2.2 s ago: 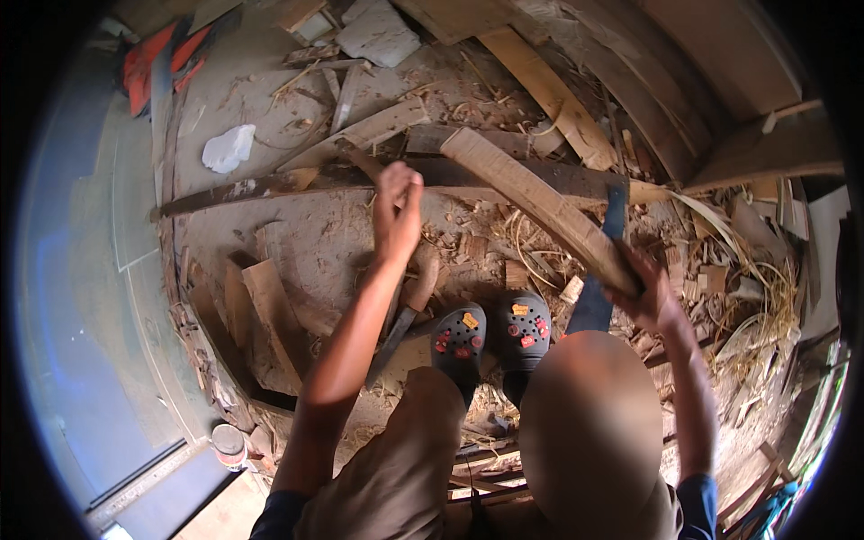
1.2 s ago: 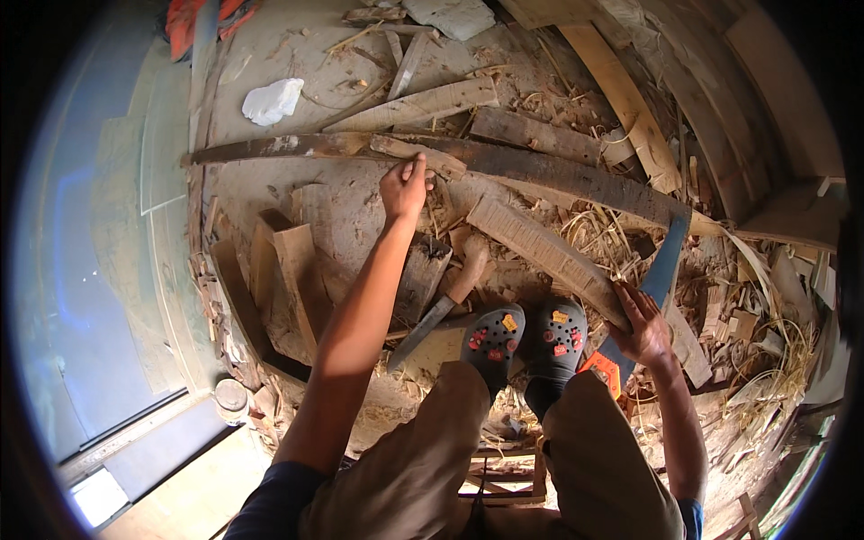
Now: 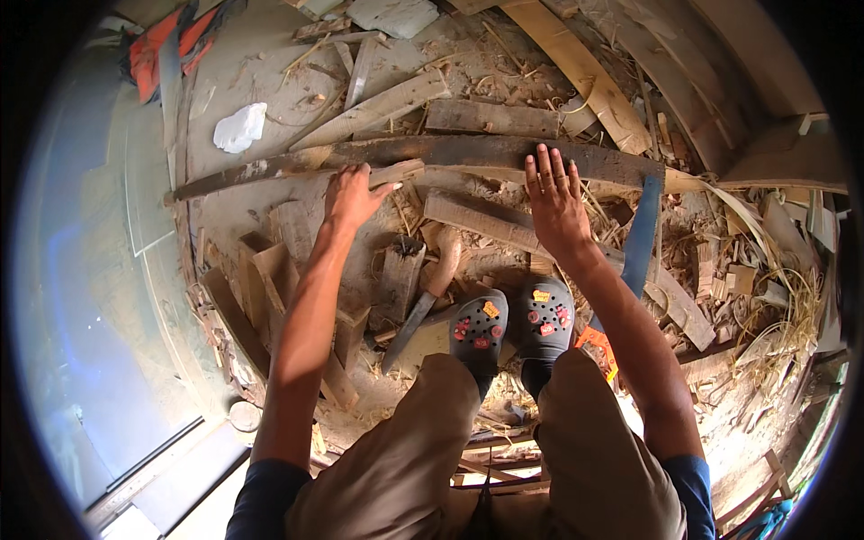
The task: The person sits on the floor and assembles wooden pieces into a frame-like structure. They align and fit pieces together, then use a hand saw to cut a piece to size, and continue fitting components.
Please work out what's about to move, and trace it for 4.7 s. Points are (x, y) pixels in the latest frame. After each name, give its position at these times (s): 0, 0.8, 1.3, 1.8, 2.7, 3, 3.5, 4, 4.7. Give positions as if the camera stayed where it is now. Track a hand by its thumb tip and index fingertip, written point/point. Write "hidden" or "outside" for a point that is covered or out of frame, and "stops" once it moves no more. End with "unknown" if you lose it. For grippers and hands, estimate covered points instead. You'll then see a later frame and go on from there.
short light-brown wooden beam: (520, 229) (520, 229) (507, 225) (521, 230) (570, 189) (566, 144) (552, 150) (570, 152) (576, 155)
long dark weathered plank: (421, 150) (421, 150) (411, 156) (429, 176) (429, 159) (430, 166) stops
small wooden stick offcut: (383, 175) (373, 209) hidden hidden hidden hidden hidden hidden hidden
left hand: (397, 185)/(364, 163) (385, 220)/(366, 224) (423, 174)/(404, 133) (421, 194)/(406, 166) (410, 156)/(408, 145) (435, 160)/(426, 143) (432, 129)/(440, 130) (453, 155)/(439, 133) (462, 160)/(448, 140)
right hand: (536, 197)/(530, 158) (551, 195)/(536, 154) (545, 239)/(554, 203) (551, 264)/(560, 223) (614, 225)/(617, 173) (616, 174)/(628, 134) (664, 161)/(665, 179) (692, 163)/(668, 170) (687, 171)/(672, 184)

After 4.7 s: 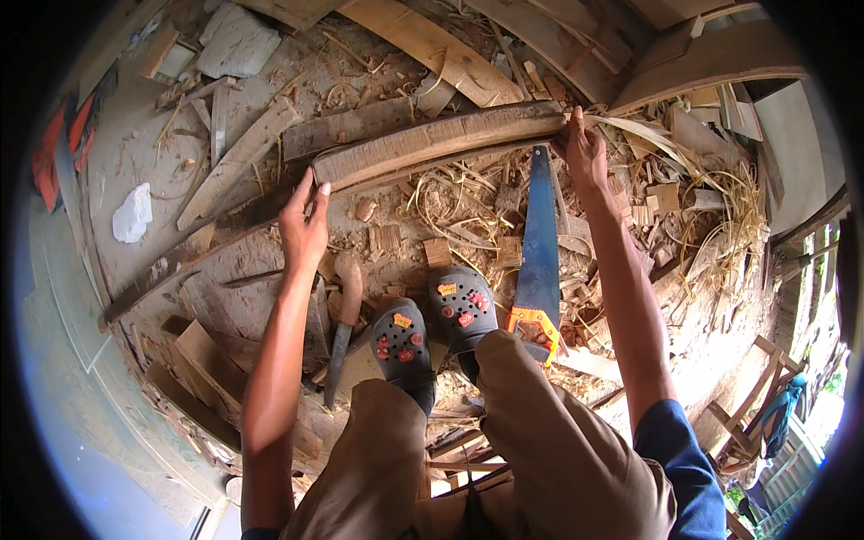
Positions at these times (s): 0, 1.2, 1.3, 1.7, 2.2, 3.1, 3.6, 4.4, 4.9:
long dark weathered plank: (313, 193) (313, 193) (313, 193) (313, 193) (313, 193) (313, 193) (284, 189) (285, 200) (282, 202)
hand saw with orange handle: (539, 267) (539, 267) (539, 267) (539, 267) (539, 267) (546, 336) (758, 81) (265, 311) (296, 298)
left hand: (326, 185)/(310, 169) (320, 187)/(306, 170) (319, 187)/(304, 171) (322, 188)/(305, 170) (323, 190)/(307, 172) (304, 198)/(290, 177) (326, 171)/(308, 162) stops
right hand: (570, 113)/(560, 131) (562, 119)/(546, 128) (558, 120)/(548, 130) (560, 121)/(547, 133) (560, 134)/(552, 133) (551, 353)/(557, 344) (793, 284)/(745, 325) (343, 354)/(360, 349) (351, 353)/(358, 344)

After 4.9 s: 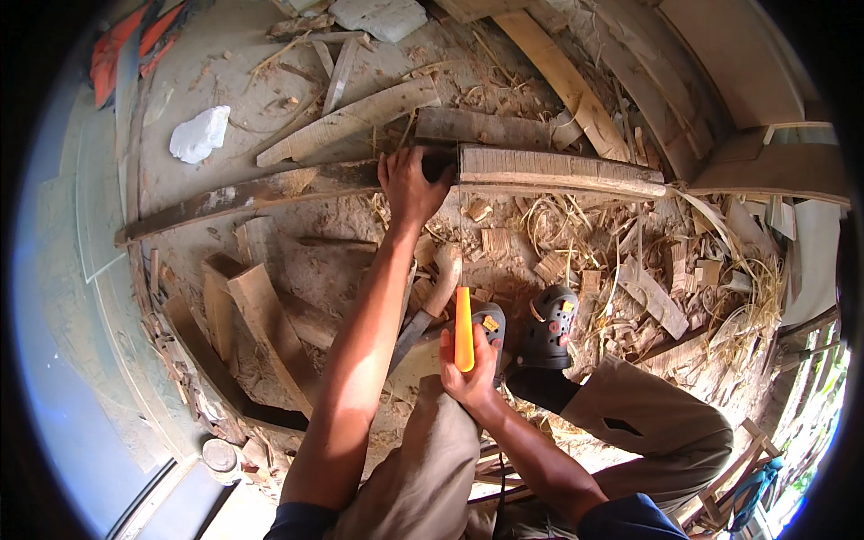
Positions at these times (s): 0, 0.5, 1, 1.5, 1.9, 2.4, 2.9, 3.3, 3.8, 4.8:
short light-brown wooden beam: (562, 170) (562, 170) (562, 170) (562, 170) (575, 192) (588, 226) (592, 253) stops
long dark weathered plank: (375, 175) (378, 174) (380, 172) (385, 175) (385, 175) (385, 175) (385, 175) (388, 182) (420, 165) (419, 143)
hand saw with orange handle: (462, 270) (463, 283) (540, 275) (538, 259) (629, 266) (629, 273) (624, 276) (610, 271) (573, 254) (535, 218)
left hand: (451, 168)/(433, 151) (451, 169)/(432, 151) (431, 161)/(433, 146) (453, 170)/(438, 143) (524, 227)/(508, 177) (533, 289)/(523, 247) (518, 229)/(499, 162) (450, 198)/(423, 151) (510, 184)/(482, 136) (497, 121)/(477, 115)
right hand: (441, 342)/(452, 334) (443, 355)/(450, 345) (513, 414)/(513, 398) (524, 386)/(527, 370) (596, 385)/(593, 378) (595, 384)/(591, 382) (595, 378)/(591, 378) (581, 371)/(580, 370) (555, 329)/(557, 337) (529, 288)/(535, 302)

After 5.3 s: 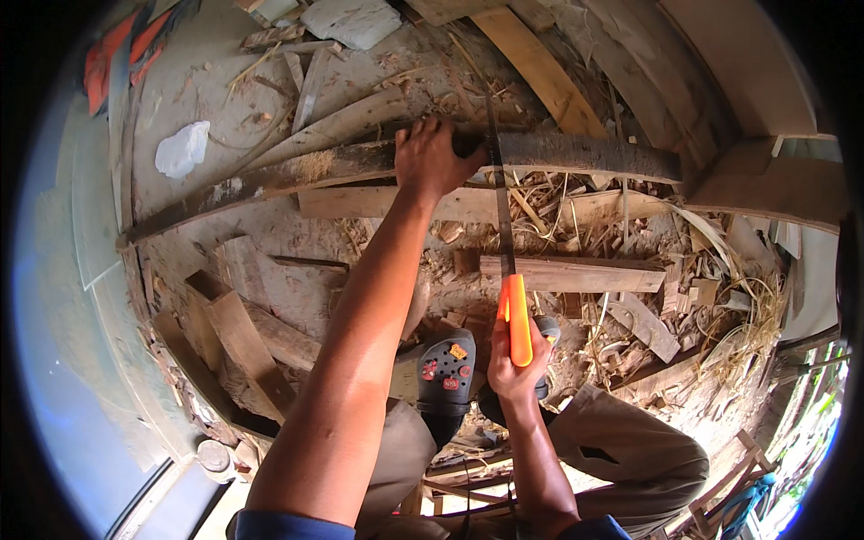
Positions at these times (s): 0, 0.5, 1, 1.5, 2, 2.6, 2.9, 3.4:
hand saw with orange handle: (506, 243) (506, 230) (509, 256) (508, 217) (505, 209) (507, 205) (497, 154) (508, 214)
left hand: (482, 152)/(448, 126) (488, 153)/(454, 125) (489, 154)/(449, 128) (478, 142)/(450, 127) (462, 131)/(451, 127) stops
right hand: (500, 324)/(500, 330) (498, 319)/(496, 317) (501, 338)/(499, 338) (502, 308)/(497, 314) (503, 297)/(503, 314) (510, 295)/(501, 282) (484, 233)/(497, 227) (501, 295)/(500, 285)

